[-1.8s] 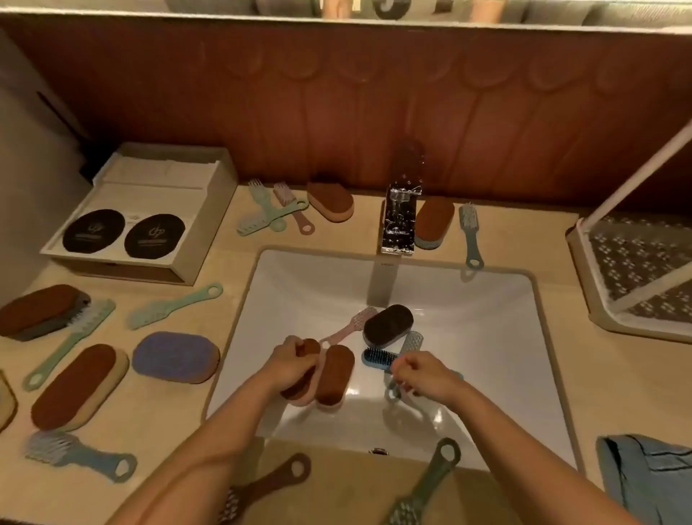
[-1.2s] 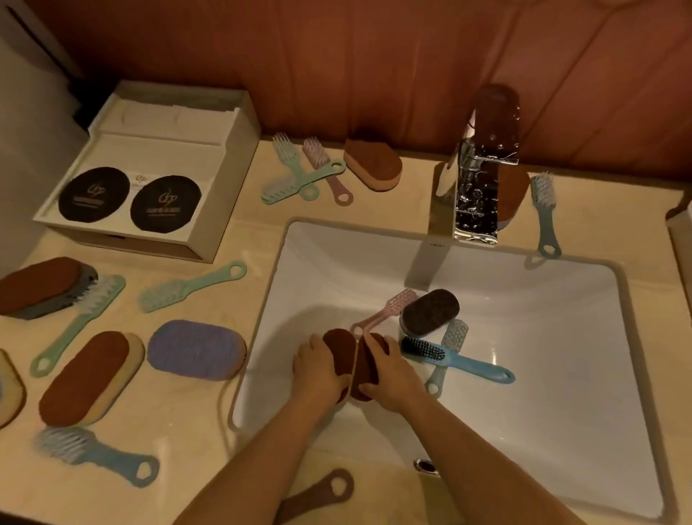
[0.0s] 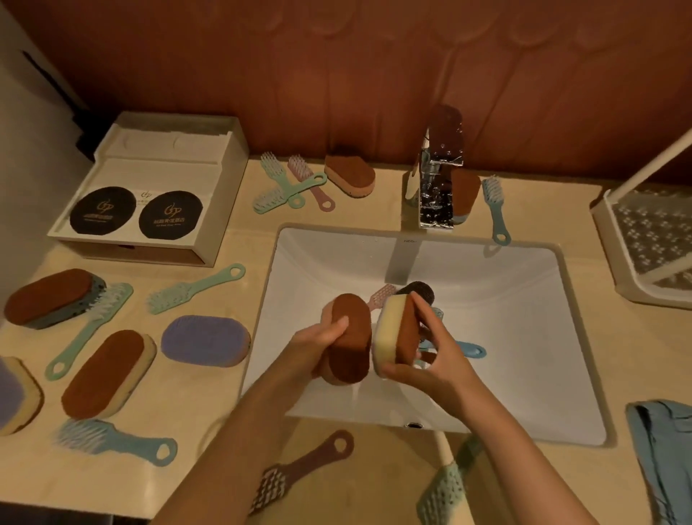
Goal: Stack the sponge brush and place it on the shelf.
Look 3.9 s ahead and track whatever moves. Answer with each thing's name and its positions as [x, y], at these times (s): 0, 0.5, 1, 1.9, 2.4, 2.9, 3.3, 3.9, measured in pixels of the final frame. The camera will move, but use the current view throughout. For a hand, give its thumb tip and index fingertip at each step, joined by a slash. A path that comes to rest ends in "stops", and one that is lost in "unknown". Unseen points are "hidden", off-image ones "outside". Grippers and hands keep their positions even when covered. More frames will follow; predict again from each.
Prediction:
pink sponge with brown pad: [346, 338] [374, 334] [366, 329] [384, 296] [387, 272] [430, 246] [531, 231] outside
yellow sponge with brown pad: [396, 334] [429, 353] [416, 338] [397, 352] [379, 333] [427, 341] [482, 333] outside
left hand: [351, 316]/[349, 324] [391, 297]/[422, 306] [396, 292]/[428, 307] [416, 272]/[401, 237] [376, 236]/[375, 241] [429, 226]/[431, 256] [485, 236]/[463, 272] outside/[675, 160]
right hand: [379, 369]/[411, 293] [393, 399]/[444, 277] [379, 390]/[427, 262] [402, 268]/[401, 258] [401, 254]/[406, 250] [438, 231]/[419, 267] [478, 240]/[475, 292] outside

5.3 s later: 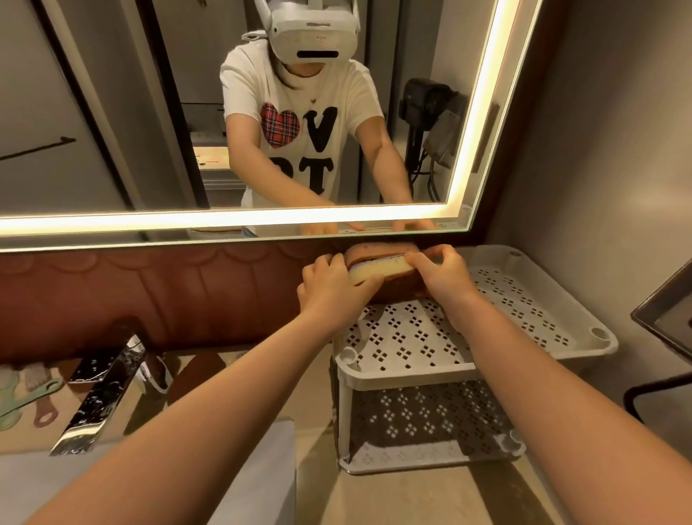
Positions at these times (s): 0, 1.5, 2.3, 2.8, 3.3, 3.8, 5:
yellow sponge with brown pad: [385, 276] [371, 274] stops
pink sponge with brown and grey pads: [88, 376] [88, 376] [88, 376] [88, 376] [94, 375] [86, 380] outside
blue sponge with brown pad: [197, 377] [197, 377] [197, 377] [197, 377] [197, 370] [206, 372] outside
left hand: [378, 269]/[344, 249] [336, 284]/[340, 288] outside [11, 425]/[21, 430] [80, 380]/[84, 352] [86, 386]/[84, 379] outside
right hand: [406, 249]/[418, 250] [359, 269]/[370, 278] [148, 431]/[151, 439] [169, 417]/[181, 393] [157, 387]/[177, 364] [174, 390]/[189, 368] outside

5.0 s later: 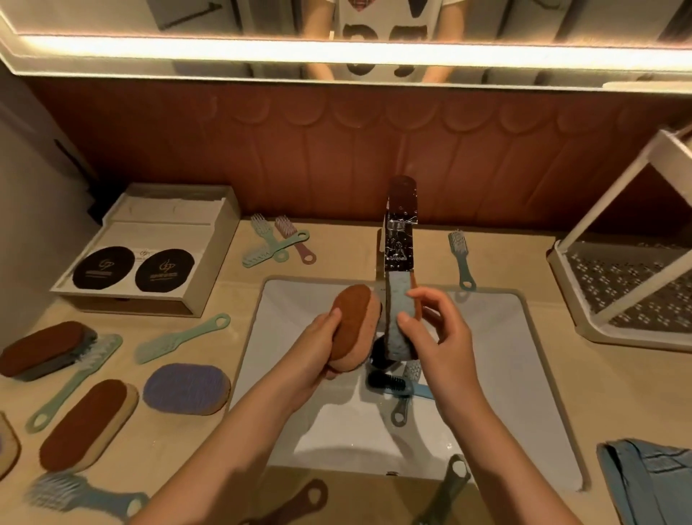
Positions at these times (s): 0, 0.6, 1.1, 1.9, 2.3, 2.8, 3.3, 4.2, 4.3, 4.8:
pink sponge with brown and grey pads: [354, 327] [331, 331] [326, 343] [332, 308] [353, 296] [347, 293] [443, 266] [681, 200] outside outside
blue sponge with brown pad: [402, 315] [371, 328] [360, 332] [344, 352] [353, 333] [362, 341] [380, 346] [684, 250] outside outside
left hand: [342, 305]/[355, 309] [318, 317]/[348, 311] [338, 325]/[345, 307] [351, 329]/[345, 286] [334, 287]/[338, 278] [369, 268]/[360, 284] [380, 284]/[381, 323] [662, 198]/[621, 194] outside/[669, 171] outside
right hand: [397, 313]/[404, 295] [362, 334]/[372, 308] [349, 350]/[354, 311] [356, 283]/[362, 249] [361, 280]/[368, 274] [375, 281]/[362, 295] [388, 295]/[376, 331] outside/[682, 178] outside outside

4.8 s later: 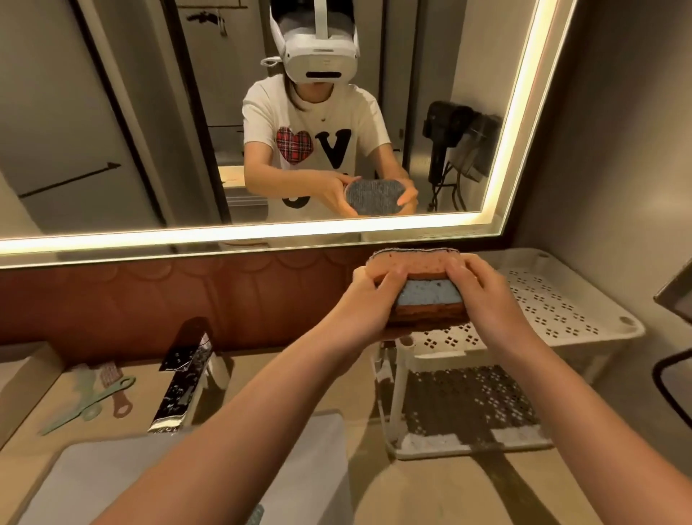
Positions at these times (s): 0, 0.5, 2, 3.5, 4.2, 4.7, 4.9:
pink sponge with brown and grey pads: [414, 264] [441, 275] [434, 287] hidden hidden hidden hidden
blue sponge with brown pad: [426, 300] [455, 299] [466, 312] hidden hidden hidden hidden
blue sponge with dark brown pad: [225, 508] [225, 508] [225, 508] [230, 496] [236, 499] outside outside
left hand: [405, 262]/[395, 268] [427, 279]/[404, 277] [360, 338]/[365, 339] outside outside outside outside
right hand: [449, 254]/[432, 257] [468, 261]/[459, 264] [367, 314]/[369, 315] outside/[186, 495] outside/[204, 501] outside outside

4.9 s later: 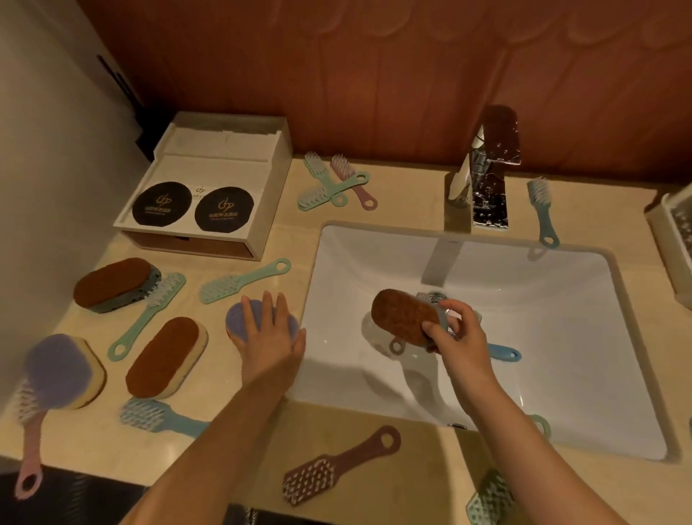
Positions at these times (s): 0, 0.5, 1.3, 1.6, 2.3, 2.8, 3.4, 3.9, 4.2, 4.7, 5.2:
blue sponge with dark brown pad: [409, 318] [408, 316] [435, 325] [424, 323] [417, 333] [408, 353] [398, 336] [465, 332] [611, 330] outside hidden
pink sponge with purple and brown pads: [261, 323] [333, 314] [402, 303] [405, 293] [411, 288] [414, 311] [498, 299] [574, 288] [623, 281] outside hidden
left hand: [299, 323]/[276, 291] [312, 289]/[324, 280] [393, 284]/[414, 290] [368, 287]/[386, 290] [379, 283]/[383, 280] [396, 280]/[396, 287] [389, 265]/[398, 297] [443, 261]/[445, 291] [532, 245]/[515, 269] outside outside
right hand: [426, 320]/[435, 302] [444, 307]/[430, 289] [462, 285]/[420, 289] [456, 284]/[439, 280] [428, 291]/[434, 252] [408, 291]/[415, 287] [394, 279]/[407, 315] [448, 275]/[444, 311] [572, 282]/[560, 250] outside outside

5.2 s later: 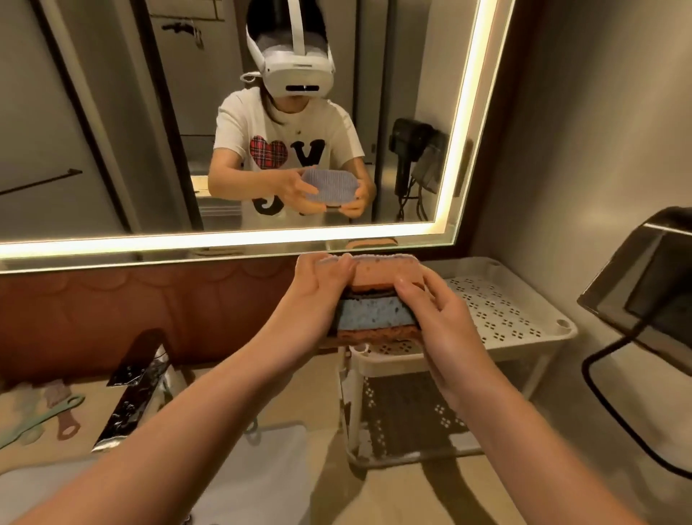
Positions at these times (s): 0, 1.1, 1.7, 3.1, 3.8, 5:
blue sponge with dark brown pad: [375, 320] [458, 278] [445, 278] [405, 294] hidden hidden
pink sponge with purple and brown pads: [373, 274] [458, 253] [439, 258] [392, 274] hidden hidden
left hand: [350, 250]/[354, 256] [416, 287]/[400, 256] [418, 288]/[400, 257] [211, 405]/[221, 397] outside outside
right hand: [395, 277]/[391, 259] [471, 252]/[487, 259] [454, 246]/[467, 260] [239, 384]/[247, 375] outside outside

